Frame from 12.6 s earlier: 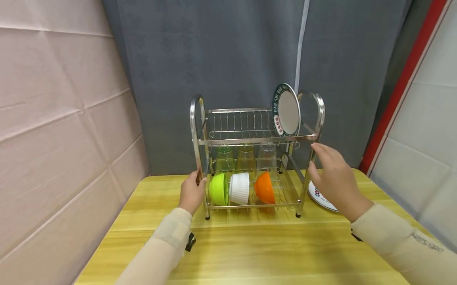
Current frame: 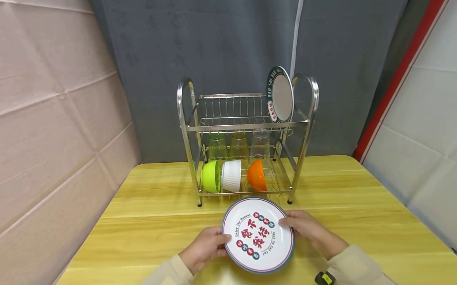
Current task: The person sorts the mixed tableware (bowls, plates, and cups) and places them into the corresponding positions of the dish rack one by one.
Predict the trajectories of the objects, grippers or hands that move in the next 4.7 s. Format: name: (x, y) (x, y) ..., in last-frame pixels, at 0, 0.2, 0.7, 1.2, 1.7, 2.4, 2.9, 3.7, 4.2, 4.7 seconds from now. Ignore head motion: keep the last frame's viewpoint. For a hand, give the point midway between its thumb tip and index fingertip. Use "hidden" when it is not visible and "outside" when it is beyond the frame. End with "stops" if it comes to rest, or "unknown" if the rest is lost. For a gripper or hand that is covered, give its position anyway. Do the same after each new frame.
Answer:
white plate with red Chinese characters: (258, 235) (258, 235) (256, 229) (254, 225) (254, 222) (256, 216) (262, 203) (273, 188) (272, 173) (270, 160)
left hand: (233, 240) (233, 240) (231, 234) (229, 231) (229, 230) (231, 227) (225, 216) (194, 186) (190, 167) (192, 159)
right hand: (278, 223) (275, 224) (271, 223) (272, 217) (274, 214) (277, 206) (283, 195) (295, 179) (294, 164) (292, 150)

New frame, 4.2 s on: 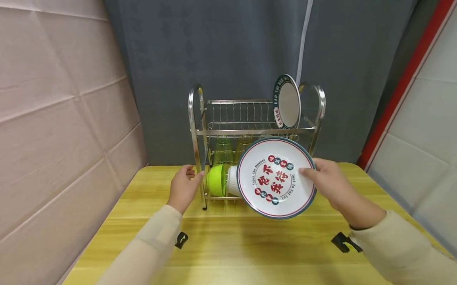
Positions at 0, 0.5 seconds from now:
white plate with red Chinese characters: (277, 177) (275, 164)
right hand: (299, 169) (298, 155)

